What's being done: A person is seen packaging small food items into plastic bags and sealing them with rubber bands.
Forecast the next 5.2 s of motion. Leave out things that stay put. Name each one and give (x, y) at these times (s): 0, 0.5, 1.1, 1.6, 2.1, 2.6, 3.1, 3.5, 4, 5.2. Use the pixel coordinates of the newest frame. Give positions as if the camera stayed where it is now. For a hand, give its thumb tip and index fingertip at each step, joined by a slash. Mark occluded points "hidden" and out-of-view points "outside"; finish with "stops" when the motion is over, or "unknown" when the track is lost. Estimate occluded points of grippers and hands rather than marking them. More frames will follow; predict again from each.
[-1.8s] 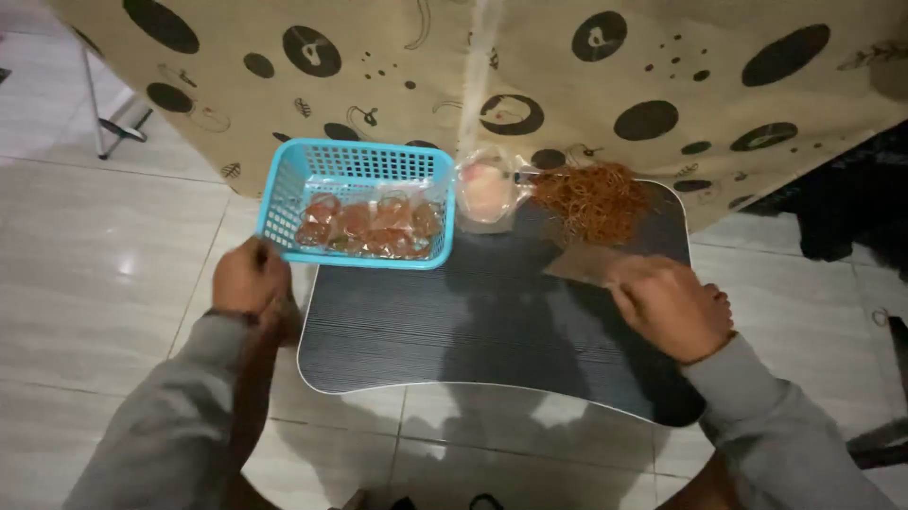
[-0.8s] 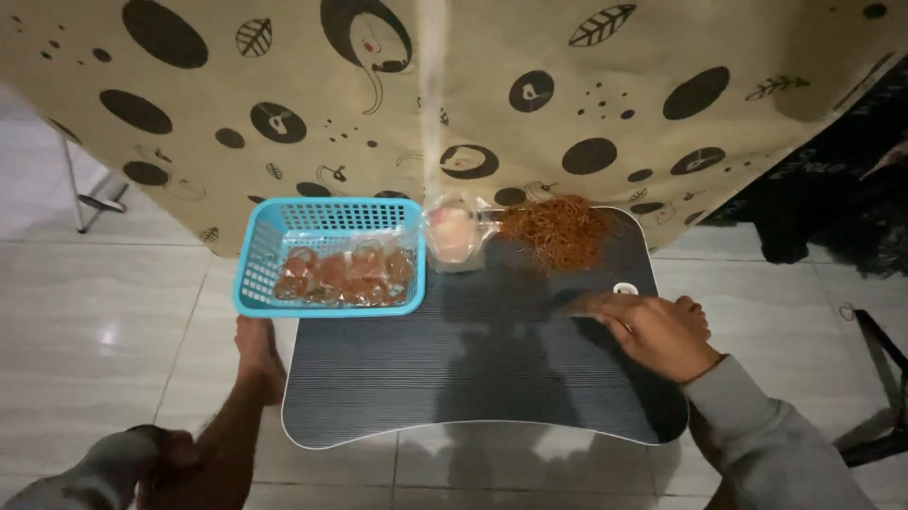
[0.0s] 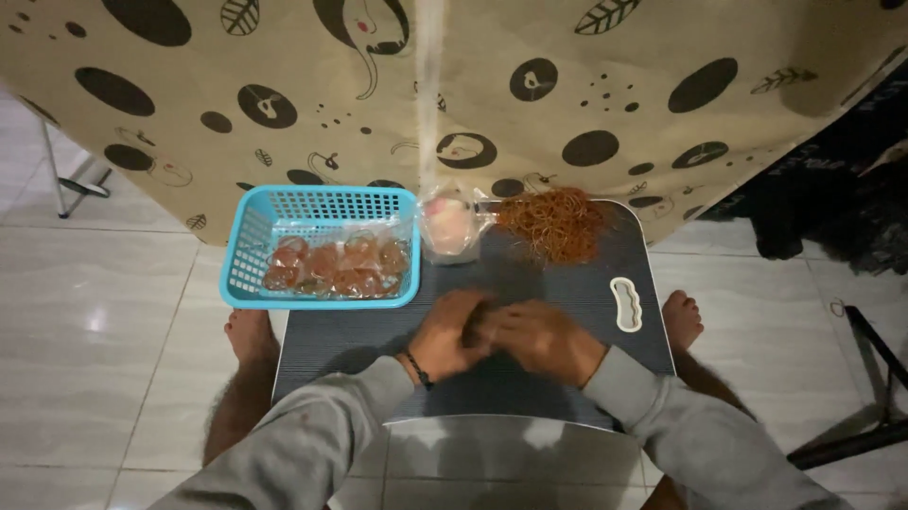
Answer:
small clear plastic bag: (480, 327) (502, 329) (470, 295) (468, 294) (460, 283) (461, 287) (461, 286) (458, 284) (462, 288) (483, 302)
small bunch of rubber bands: hidden hidden (550, 351) (550, 351) (550, 351) (544, 347) (541, 352) (542, 326) (542, 328) (494, 299)
left hand: (492, 349)/(491, 294) (523, 343)/(508, 332) (492, 303)/(482, 282) (491, 299)/(480, 280) (484, 292)/(473, 269) (487, 295)/(478, 276) (486, 295)/(478, 278) (485, 293)/(477, 272) (486, 295)/(478, 275) (496, 314)/(490, 283)
right hand: (497, 343)/(494, 348) (498, 347)/(494, 342) (539, 298)/(526, 282) (548, 340)/(553, 331) (544, 336)/(549, 331) (544, 337)/(551, 336) (544, 343)/(553, 343) (539, 325)/(548, 327) (539, 332)/(542, 322) (540, 318)/(516, 297)

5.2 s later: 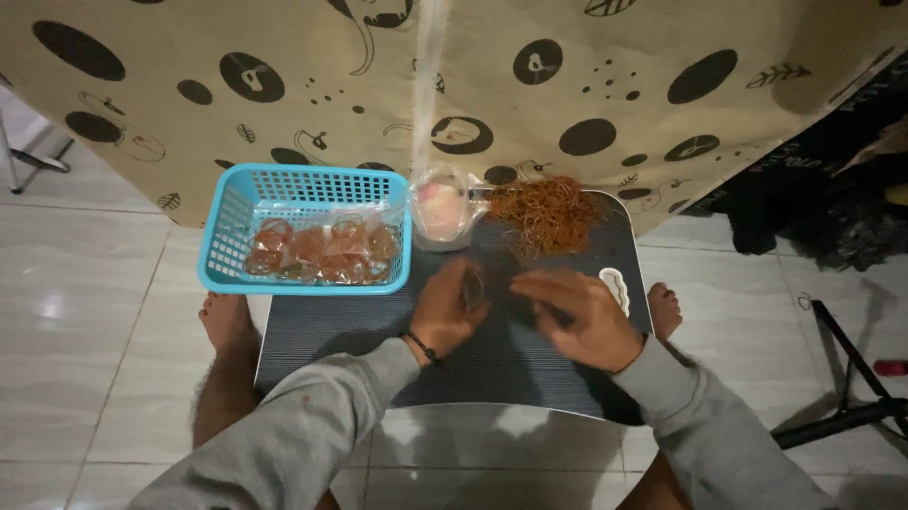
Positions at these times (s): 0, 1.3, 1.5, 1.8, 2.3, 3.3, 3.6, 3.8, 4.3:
small clear plastic bag: (474, 290) (486, 304) (494, 296) (498, 316) (506, 309) (515, 309) (509, 321) stops
small bunch of rubber bands: (490, 288) (488, 303) (491, 305) (496, 308) (505, 313) (516, 317) (510, 329) stops
left hand: (487, 303)/(481, 272) (492, 304)/(496, 287) (487, 319)/(493, 279) (491, 285)/(515, 261) (494, 283)/(499, 286) (498, 286)/(503, 287) (494, 285)/(500, 291) (499, 285)/(504, 286) (492, 288)/(501, 296)
right hand: (536, 308)/(512, 285) (512, 329)/(495, 306) (514, 294)/(514, 252) (511, 281)/(494, 278) (507, 277)/(499, 287) (518, 265)/(514, 278) (515, 271)/(511, 289) (516, 272)/(511, 288) (511, 277)/(507, 292)

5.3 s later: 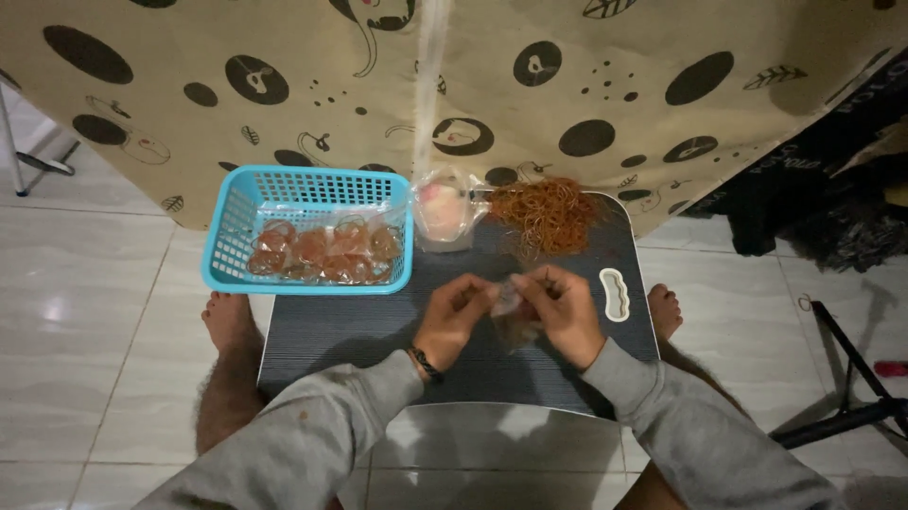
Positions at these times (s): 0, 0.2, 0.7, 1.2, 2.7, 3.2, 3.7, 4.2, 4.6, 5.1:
small clear plastic bag: (515, 315) (507, 309) (344, 231) (322, 239) (305, 239) stops
small clear plastic bag: hidden hidden hidden hidden (444, 219) (445, 220) (445, 216) (477, 300) (493, 335) (494, 349)
small bunch of rubber bands: (516, 326) (508, 321) (346, 242) hidden hidden hidden hidden hidden hidden hidden
left hand: (497, 289)/(505, 294) (497, 289)/(505, 296) (320, 202)/(322, 202) (331, 215)/(308, 195) (428, 226)/(424, 232) (419, 206)/(416, 210) (417, 197)/(418, 195) (486, 265)/(476, 261) (504, 304)/(494, 292) (510, 309)/(509, 297)
right hand: (515, 278)/(512, 288) (496, 285)/(491, 294) (523, 345)/(517, 313) (579, 371)/(575, 340) (550, 368)/(555, 343) (552, 364)/(552, 339) (547, 360)/(540, 331) (515, 325)/(517, 305) (495, 336)/(497, 332) (499, 336)/(494, 342)

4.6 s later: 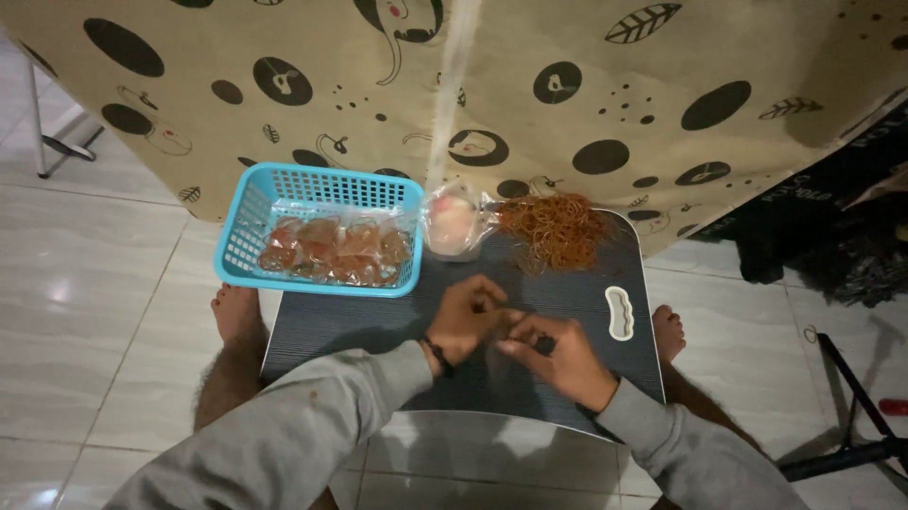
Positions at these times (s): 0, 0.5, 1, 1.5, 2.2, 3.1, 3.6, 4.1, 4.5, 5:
small clear plastic bag: (499, 344) (500, 358) (506, 356) (514, 344) (517, 326) (510, 346) (505, 340) (500, 336) (511, 332) (501, 338)
left hand: (512, 314)/(503, 301) (518, 320)/(518, 308) (525, 329)/(521, 315) (521, 321)/(514, 309) (512, 305)/(515, 310) (526, 317)/(530, 316) (514, 304)/(520, 316) (511, 297)/(518, 309) (516, 303)/(519, 316) (507, 293)/(512, 308)
right hand: (502, 345)/(504, 342) (506, 346)/(500, 352) (518, 341)/(511, 350) (526, 340)/(522, 343) (546, 335)/(534, 307) (543, 336)/(527, 312) (534, 328)/(539, 318) (517, 336)/(519, 327) (523, 335)/(522, 326) (528, 322)/(526, 318)

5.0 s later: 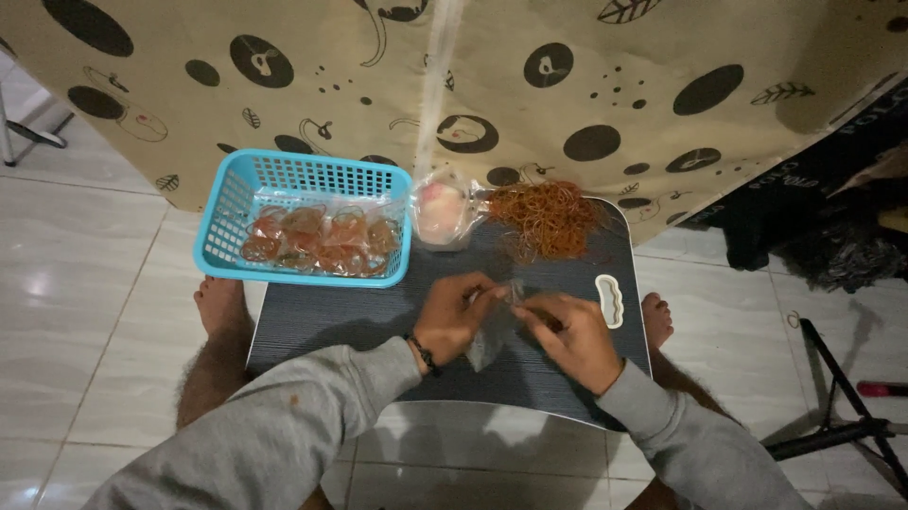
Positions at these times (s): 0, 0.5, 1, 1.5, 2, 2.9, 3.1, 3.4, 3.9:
small clear plastic bag: (492, 329) (496, 323) (501, 322) (500, 310) (517, 308) (505, 322) (504, 327) (505, 331) (456, 262)
left hand: (497, 284)/(502, 298) (503, 287)/(506, 300) (504, 285)/(508, 299) (486, 270)/(485, 285) (506, 341)/(519, 268) (502, 318)/(512, 282) (497, 323)/(501, 296) (507, 326)/(503, 302) (474, 287)/(465, 248)
right hand: (519, 312)/(517, 308) (518, 317)/(516, 303) (524, 313)/(519, 305) (531, 297)/(523, 303) (530, 307)/(519, 301) (493, 365)/(488, 312) (492, 363)/(484, 318) (488, 363)/(479, 327) (601, 256)/(599, 240)

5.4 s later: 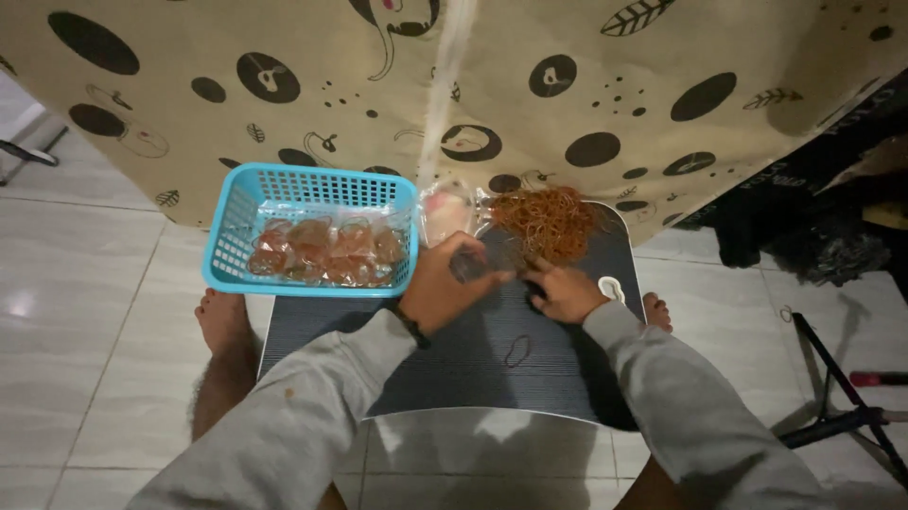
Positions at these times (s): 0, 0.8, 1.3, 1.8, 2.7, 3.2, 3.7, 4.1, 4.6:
right hand: (528, 301)/(521, 282) (553, 311)/(550, 298) (554, 323)/(551, 313) (530, 323)/(525, 297) (520, 323)/(503, 278) (521, 315)/(506, 276) (521, 315)/(529, 324) (532, 317)/(523, 301) (534, 305)/(515, 257)

